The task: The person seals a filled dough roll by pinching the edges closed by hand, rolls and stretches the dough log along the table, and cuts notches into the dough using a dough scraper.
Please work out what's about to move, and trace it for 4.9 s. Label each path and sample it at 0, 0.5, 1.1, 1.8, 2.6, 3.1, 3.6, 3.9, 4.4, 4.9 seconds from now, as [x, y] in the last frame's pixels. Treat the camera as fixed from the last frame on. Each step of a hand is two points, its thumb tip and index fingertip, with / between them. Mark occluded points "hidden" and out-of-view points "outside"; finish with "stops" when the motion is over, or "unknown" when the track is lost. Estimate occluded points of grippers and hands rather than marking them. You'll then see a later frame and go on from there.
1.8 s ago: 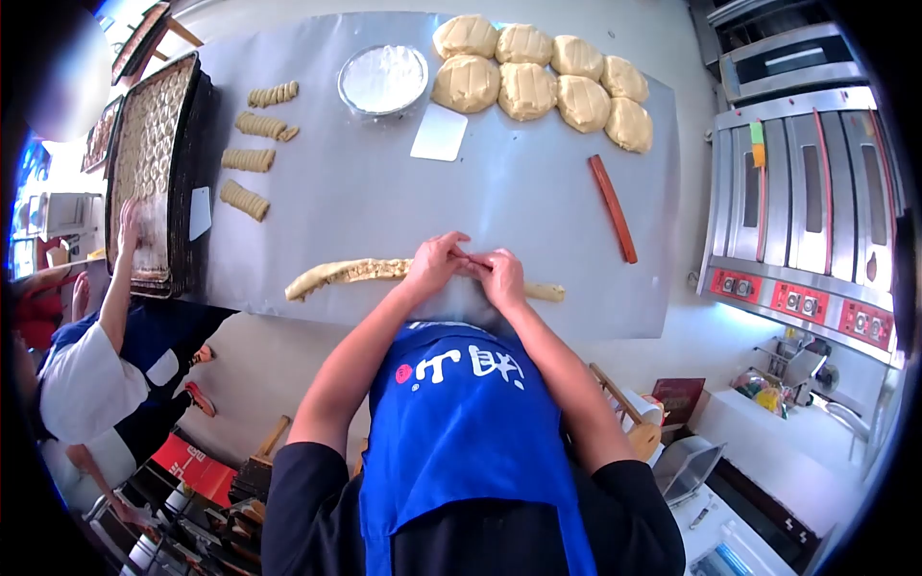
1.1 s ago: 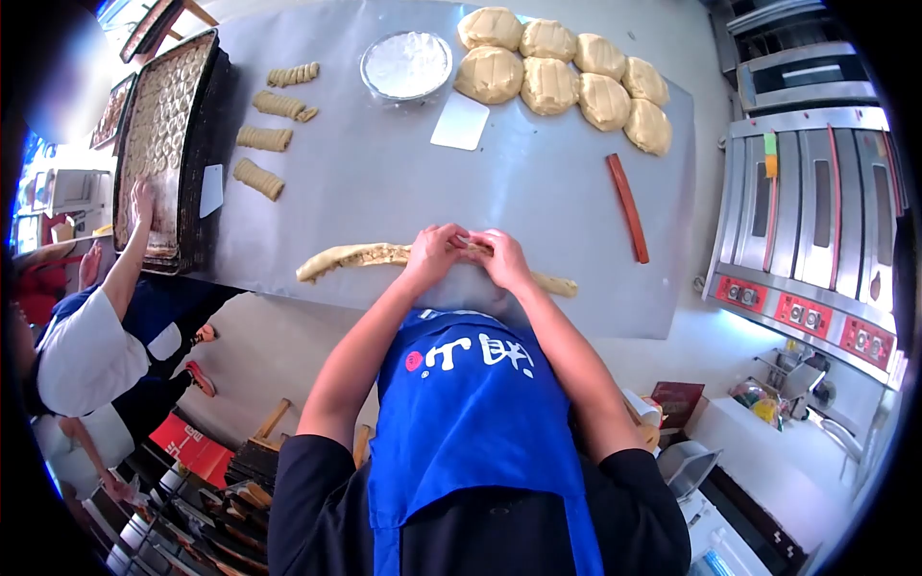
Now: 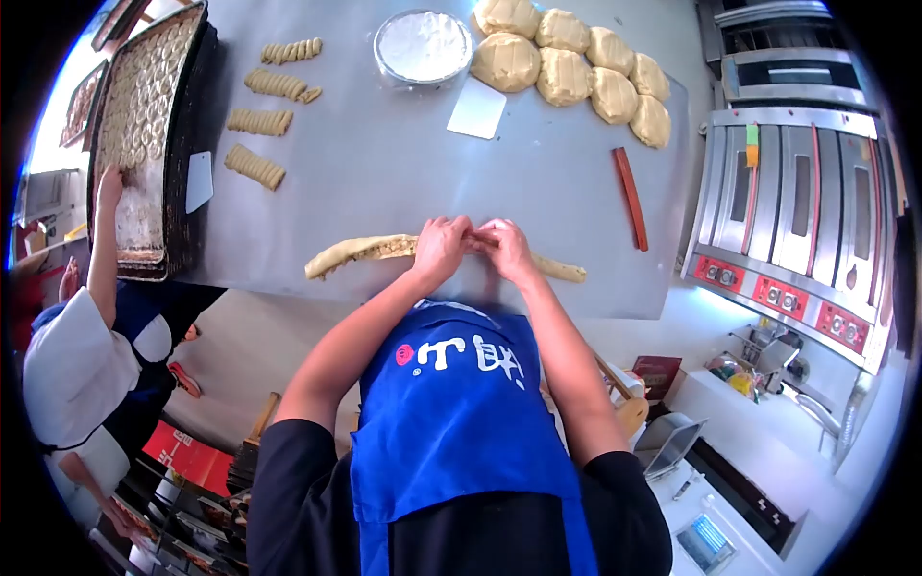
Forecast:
left hand: [472, 245]/[466, 234] [460, 242]/[455, 238] [444, 254]/[440, 243] [438, 261]/[430, 244] [431, 243]/[429, 226] [413, 260]/[411, 242] [415, 245]/[410, 233] [386, 270]/[362, 216] [368, 257]/[357, 234] [394, 263]/[386, 249]
right hand: [473, 245]/[472, 234] [462, 245]/[460, 234] [461, 245]/[460, 241] [449, 242]/[449, 240] [435, 251]/[439, 235] [435, 246]/[434, 240] [417, 245]/[419, 238] [405, 255]/[410, 229] [398, 257]/[393, 233] [409, 259]/[410, 244]

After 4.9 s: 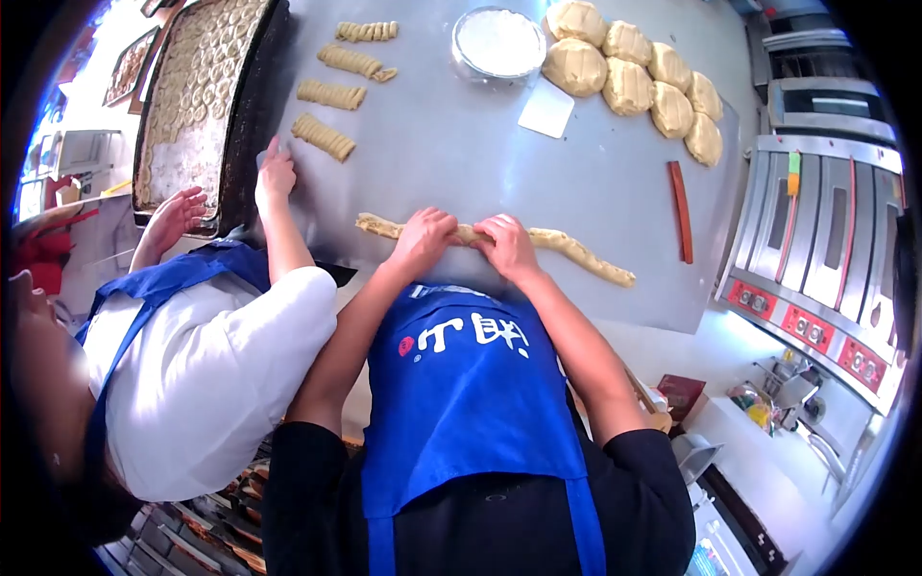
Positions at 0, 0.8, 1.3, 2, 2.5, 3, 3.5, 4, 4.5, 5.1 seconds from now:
long filled dough log: [501, 238] [504, 238] [498, 237] [494, 239] [485, 239] [478, 237] [475, 238] [475, 238] [463, 238] [463, 238]
left hand: [458, 246]/[452, 232] [446, 244]/[443, 230] [446, 234]/[445, 220] [423, 232]/[423, 223] [400, 236]/[395, 229] [399, 232]/[397, 222] [382, 231]/[375, 227] [371, 235]/[367, 208] [365, 233]/[362, 213] [367, 230]/[364, 222]
right hand: [474, 244]/[477, 229] [467, 235]/[469, 232] [453, 234]/[454, 229] [431, 236]/[432, 228] [414, 235]/[415, 230] [408, 232]/[409, 223] [396, 229]/[397, 225] [383, 227]/[385, 215] [365, 232]/[364, 223] [374, 226]/[376, 222]

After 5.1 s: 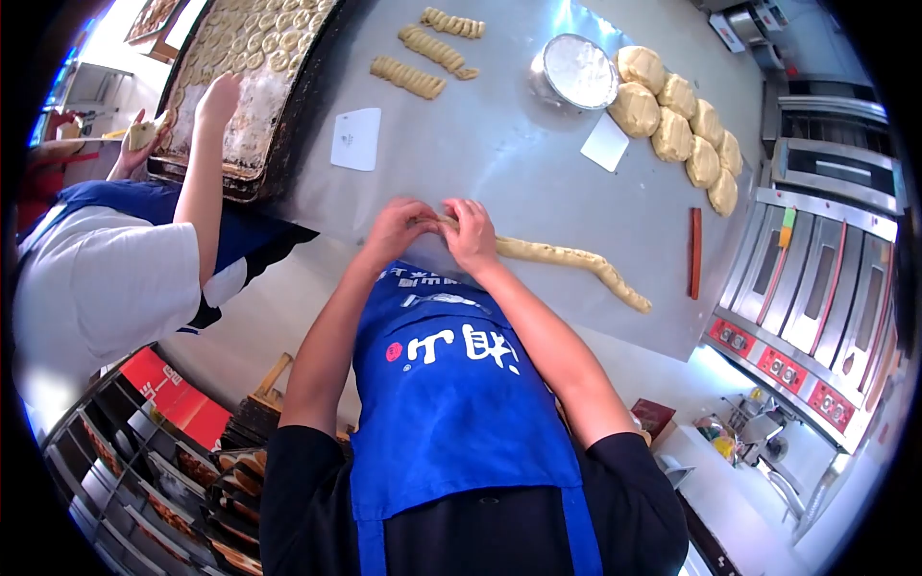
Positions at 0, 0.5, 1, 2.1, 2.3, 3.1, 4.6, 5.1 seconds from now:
long filled dough log: [530, 251] [527, 249] [520, 248] [542, 252] [545, 252] [553, 255] [576, 259] [569, 258]
left hand: [433, 226]/[431, 216] [430, 217]/[428, 204] [414, 223]/[403, 197] [476, 239]/[475, 230] [476, 242]/[478, 226] [518, 250]/[517, 233] [595, 261]/[592, 253] [596, 266]/[593, 258]
right hand: [441, 223]/[444, 219] [433, 224]/[436, 217] [419, 221]/[421, 210] [502, 242]/[503, 229] [499, 246]/[499, 232] [580, 246]/[580, 237] [623, 258]/[625, 245] [606, 266]/[609, 253]

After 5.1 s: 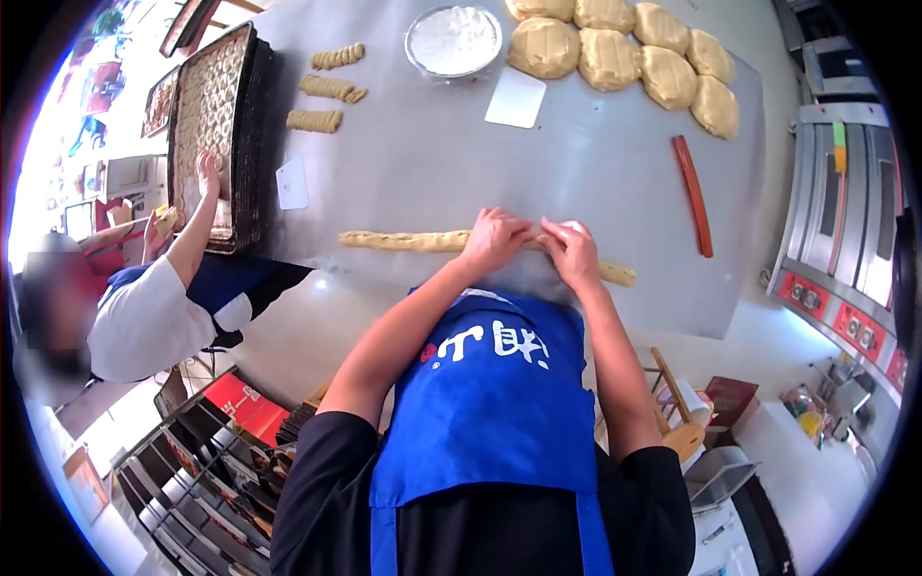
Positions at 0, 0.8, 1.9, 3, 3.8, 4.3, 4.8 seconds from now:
long filled dough log: [490, 239] [428, 238] [461, 242] [462, 211] [513, 204] [515, 206] [548, 217]
left hand: [528, 242]/[527, 232] [347, 229]/[347, 222] [438, 237]/[431, 217] [395, 232]/[377, 209] [556, 221]/[546, 178] [584, 242]/[578, 213] [597, 235]/[611, 207]
right hand: [540, 239]/[543, 222] [419, 91]/[435, 51] [465, 206]/[475, 177] [551, 243]/[554, 226] [585, 202]/[612, 180] [602, 246]/[619, 223] [604, 233]/[626, 214]

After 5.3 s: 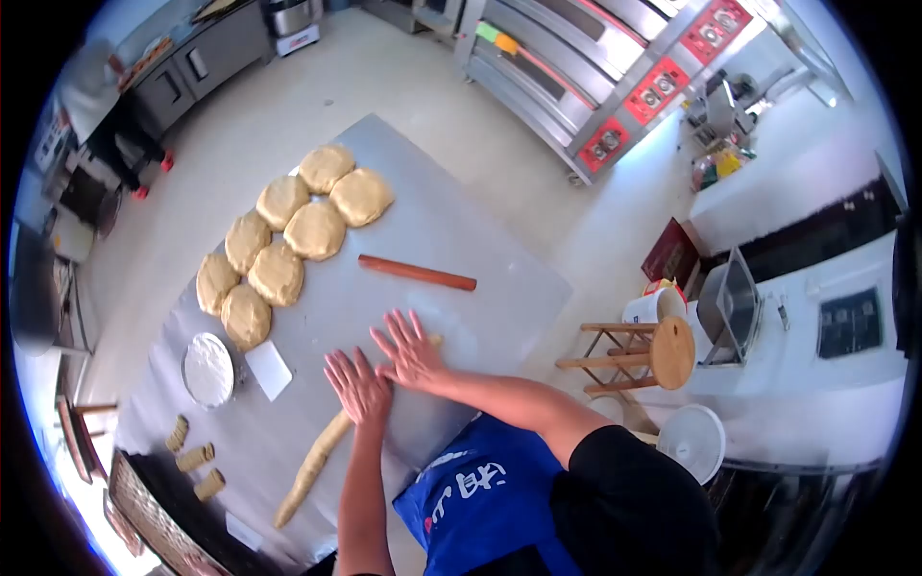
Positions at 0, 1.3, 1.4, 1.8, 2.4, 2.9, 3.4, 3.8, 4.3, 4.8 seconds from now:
long filled dough log: [347, 415] [337, 444] [333, 443] [350, 455] [336, 454] [336, 449] [331, 453] [330, 453] [318, 472] [308, 472]
left hand: [378, 369]/[354, 349] [366, 419]/[336, 411] [348, 420]/[327, 412] [356, 456]/[331, 445] [340, 451]/[306, 444] [332, 479]/[309, 476] [319, 489]/[297, 486] [311, 502]/[291, 499] [301, 493]/[268, 482] [280, 488]/[256, 483]
right hand: [378, 368]/[376, 327] [359, 412]/[344, 383] [362, 414]/[352, 384] [359, 469]/[337, 444] [342, 453]/[323, 423] [315, 435]/[318, 408] [316, 437]/[317, 412] [316, 438]/[319, 414] [291, 485]/[273, 460] [286, 497]/[262, 470]

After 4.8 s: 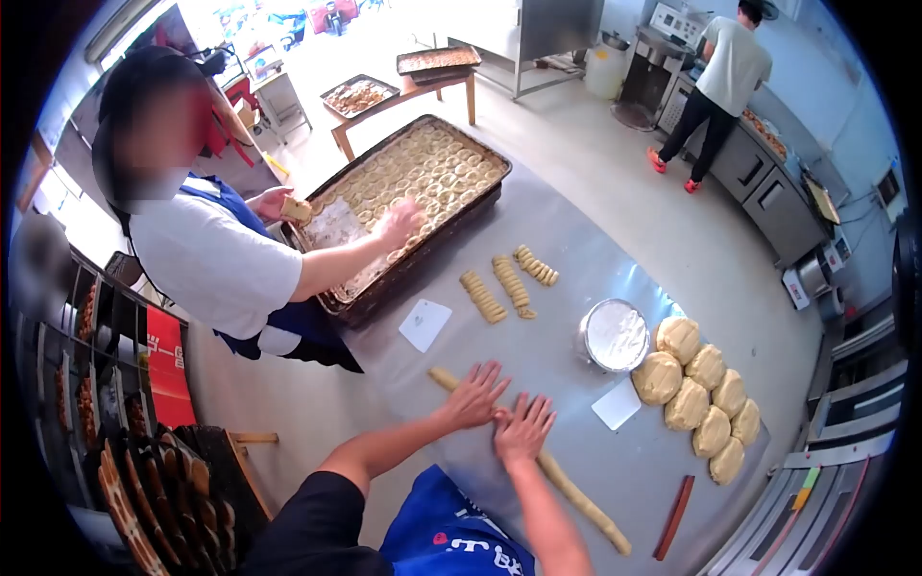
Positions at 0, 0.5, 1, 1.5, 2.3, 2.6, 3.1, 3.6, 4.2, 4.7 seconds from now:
long filled dough log: [534, 449] [529, 452] [532, 456] [529, 444] [526, 468] [548, 451] [556, 479] [568, 464] [561, 471] [553, 470]
left hand: [508, 408]/[509, 377] [459, 414]/[458, 388] [476, 408]/[485, 374] [481, 408]/[490, 371] [535, 489]/[548, 466] [574, 446]/[579, 413] [579, 490]/[588, 466] [606, 466]/[610, 440] [563, 474]/[580, 445] [543, 479]/[552, 446]
right hand: [497, 414]/[528, 392] [488, 437]/[512, 409] [495, 407]/[516, 395] [491, 415]/[519, 394] [533, 496]/[554, 475] [572, 449]/[598, 439] [586, 490]/[611, 476] [620, 473]/[647, 463] [573, 486]/[602, 471] [570, 487]/[597, 471]

